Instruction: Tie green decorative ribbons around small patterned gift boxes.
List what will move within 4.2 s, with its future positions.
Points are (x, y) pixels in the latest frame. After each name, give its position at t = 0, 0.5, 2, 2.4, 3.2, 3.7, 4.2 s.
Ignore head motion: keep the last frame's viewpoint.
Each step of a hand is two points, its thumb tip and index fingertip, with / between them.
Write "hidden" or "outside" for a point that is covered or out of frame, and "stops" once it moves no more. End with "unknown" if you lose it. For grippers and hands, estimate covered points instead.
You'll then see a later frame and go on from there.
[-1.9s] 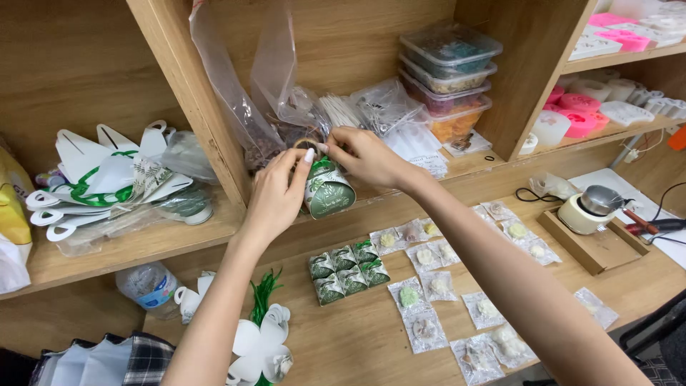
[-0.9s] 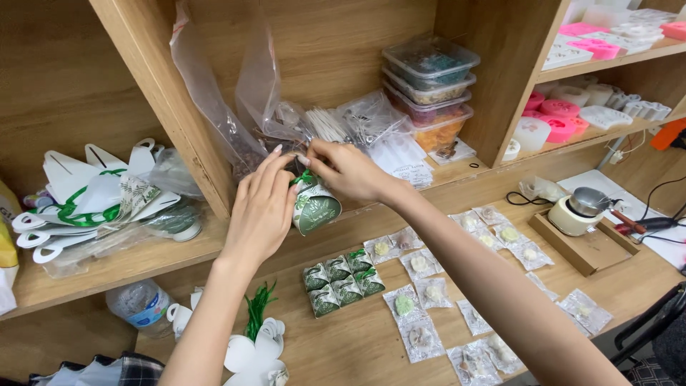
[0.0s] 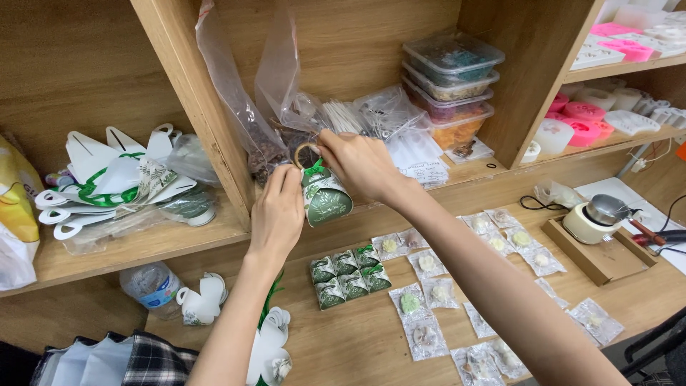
left hand: (299, 185)/(298, 176) (299, 156)/(303, 172) (301, 147)/(305, 164) (295, 147)/(310, 154) (297, 171)/(302, 174) (308, 175)/(309, 176) (297, 155)/(310, 153)
right hand: (318, 150)/(326, 146) (327, 143)/(337, 147) (330, 145)/(338, 162) (326, 149)/(334, 166) (326, 167)/(337, 180) (335, 170)/(332, 173) (335, 160)/(329, 163)

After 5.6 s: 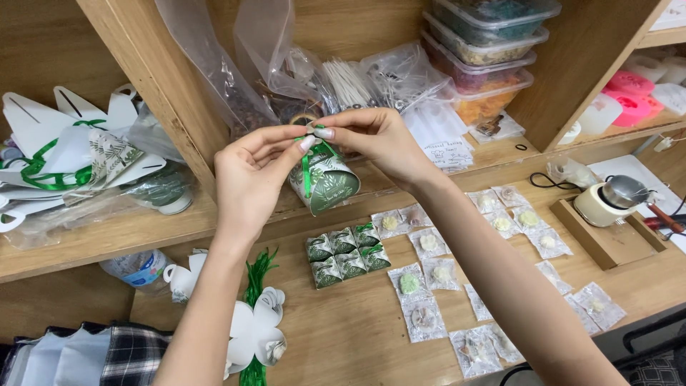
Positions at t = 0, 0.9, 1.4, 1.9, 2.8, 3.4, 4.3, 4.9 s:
small green and white leaf-patterned gift box: (326, 180) (331, 193) (332, 190) (338, 195) (339, 189) (332, 191) stops
green satin ribbon: (313, 150) (321, 158) (325, 161) (327, 169) (320, 157) (319, 162) (320, 156) (314, 160)
left hand: (304, 144)/(303, 128) (320, 159)/(315, 151) (309, 160)/(310, 151) (318, 170)/(321, 161) (317, 149)/(315, 145) (315, 154)/(314, 148) (315, 152)/(316, 140) (307, 163)/(310, 147)
right hand: (329, 133)/(317, 126) (331, 152)/(334, 129) (342, 157)/(317, 136) (338, 164)/(314, 148) (339, 143)/(338, 139) (341, 159)/(343, 152) (333, 173)/(323, 143) (333, 166)/(325, 151)

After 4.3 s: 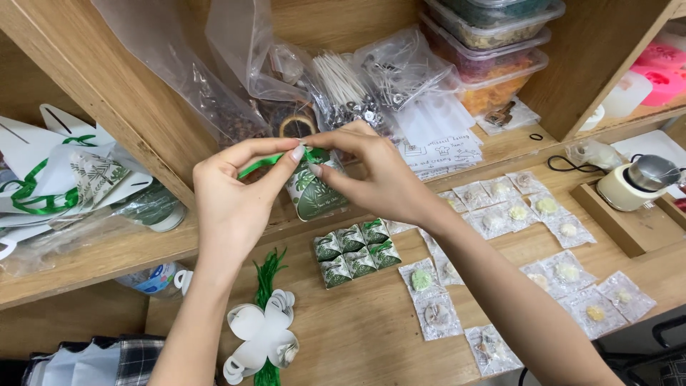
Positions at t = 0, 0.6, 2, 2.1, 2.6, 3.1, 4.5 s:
left hand: (296, 153)/(297, 139) (290, 165)/(292, 146) (293, 158)/(293, 144) (293, 158)/(293, 144) (290, 156)/(289, 145) (293, 158)/(289, 150) (270, 156)/(270, 155)
right hand: (319, 173)/(306, 141) (319, 166)/(310, 150) (317, 149)/(310, 143) (317, 150)/(311, 142) (316, 152)/(311, 146) (321, 157)/(318, 147) (334, 161)/(332, 150)

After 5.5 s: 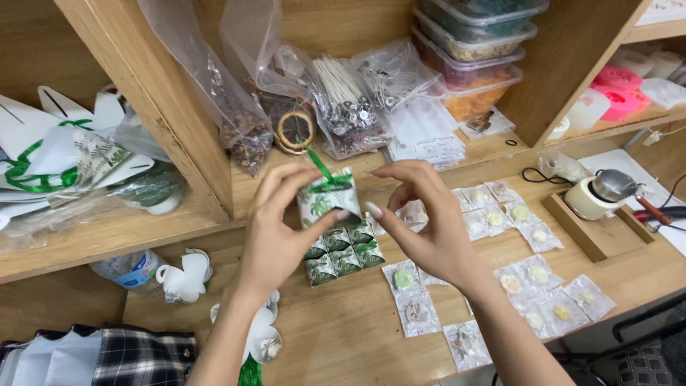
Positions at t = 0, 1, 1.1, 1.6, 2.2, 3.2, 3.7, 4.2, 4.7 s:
small green and white leaf-patterned gift box: (329, 199) (351, 335) (352, 334) (348, 337) (347, 330) stops
green satin ribbon: (327, 180) (345, 331) (346, 331) (344, 336) (344, 328) stops
left hand: (341, 219)/(322, 174) (352, 355)/(337, 333) (352, 355)/(349, 336) (347, 346)/(336, 327) (353, 343)/(349, 337) stops
right hand: (377, 211)/(378, 171) (417, 362)/(409, 346) (401, 361)/(395, 344) (365, 342)/(356, 318) (360, 339)/(347, 324) (356, 334)/(351, 328) stops

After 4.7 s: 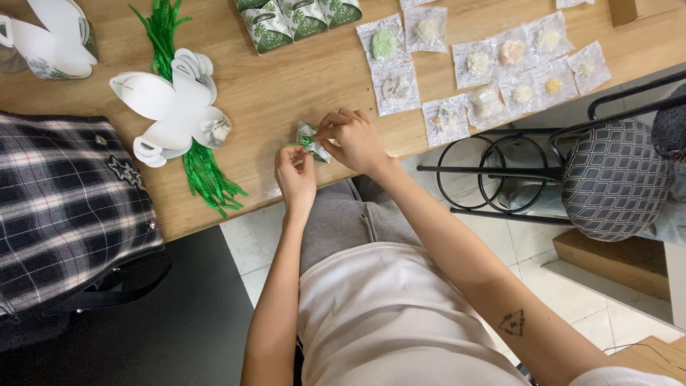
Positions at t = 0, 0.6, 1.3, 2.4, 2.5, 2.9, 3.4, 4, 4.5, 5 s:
small green and white leaf-patterned gift box: (312, 142) (312, 147) (315, 146) (318, 151) (318, 156) (316, 163) (316, 156) (316, 149) stops
green satin ribbon: (305, 140) (311, 143) (310, 143) (320, 150) (321, 153) (318, 160) (316, 152) (316, 141) stops
left hand: (309, 151)/(304, 150) (293, 154)/(290, 127) (296, 142)/(297, 143) (313, 183)/(297, 130) (325, 192)/(287, 137) (319, 185)/(298, 144) (317, 163)/(312, 146) (306, 136)/(306, 131) (309, 134)/(308, 125) (323, 155)/(305, 129)
right hand: (321, 143)/(316, 140) (330, 151)/(316, 131) (323, 135)/(329, 134) (337, 168)/(341, 134) (348, 154)/(351, 125) (327, 181)/(328, 165) (323, 147)/(324, 147) (323, 146)/(328, 144) (324, 139)/(326, 146) (320, 150)/(323, 138)

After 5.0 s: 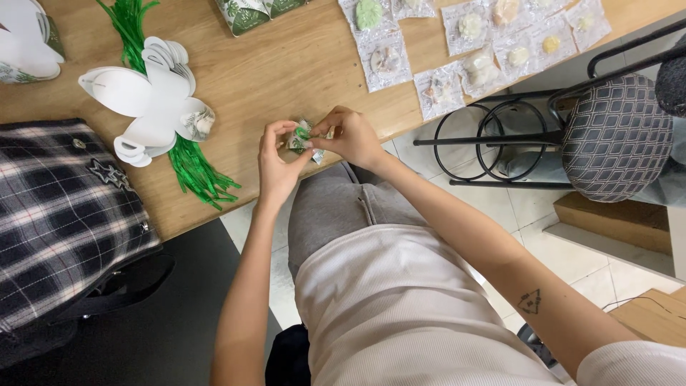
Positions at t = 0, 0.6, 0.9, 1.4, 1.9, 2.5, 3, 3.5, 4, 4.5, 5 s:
small green and white leaf-patterned gift box: (305, 142) (310, 143) (311, 143) (313, 143) (316, 143) (316, 141) (314, 148) stops
green satin ribbon: (301, 136) (299, 143) (300, 143) (309, 137) (312, 139) (316, 138) (314, 143) (313, 141) (313, 139) (313, 149) (313, 146)
left hand: (315, 150)/(293, 125) (312, 142)/(307, 135) (314, 143)/(309, 136) (318, 143)/(308, 131) (316, 140)/(307, 138) (317, 150)/(305, 125) (306, 145)/(304, 139) (309, 147)/(310, 135) (310, 133)/(307, 134) (314, 138)/(314, 133) (311, 160)/(294, 157)
right hand: (311, 145)/(313, 133) (312, 140)/(312, 133) (308, 139)/(308, 134) (328, 138)/(322, 126) (327, 137)/(330, 133) (338, 134)/(343, 124) (325, 144)/(328, 143) (320, 150)/(327, 144) (321, 147)/(324, 145) (321, 153)/(322, 163) (320, 150)/(324, 166)

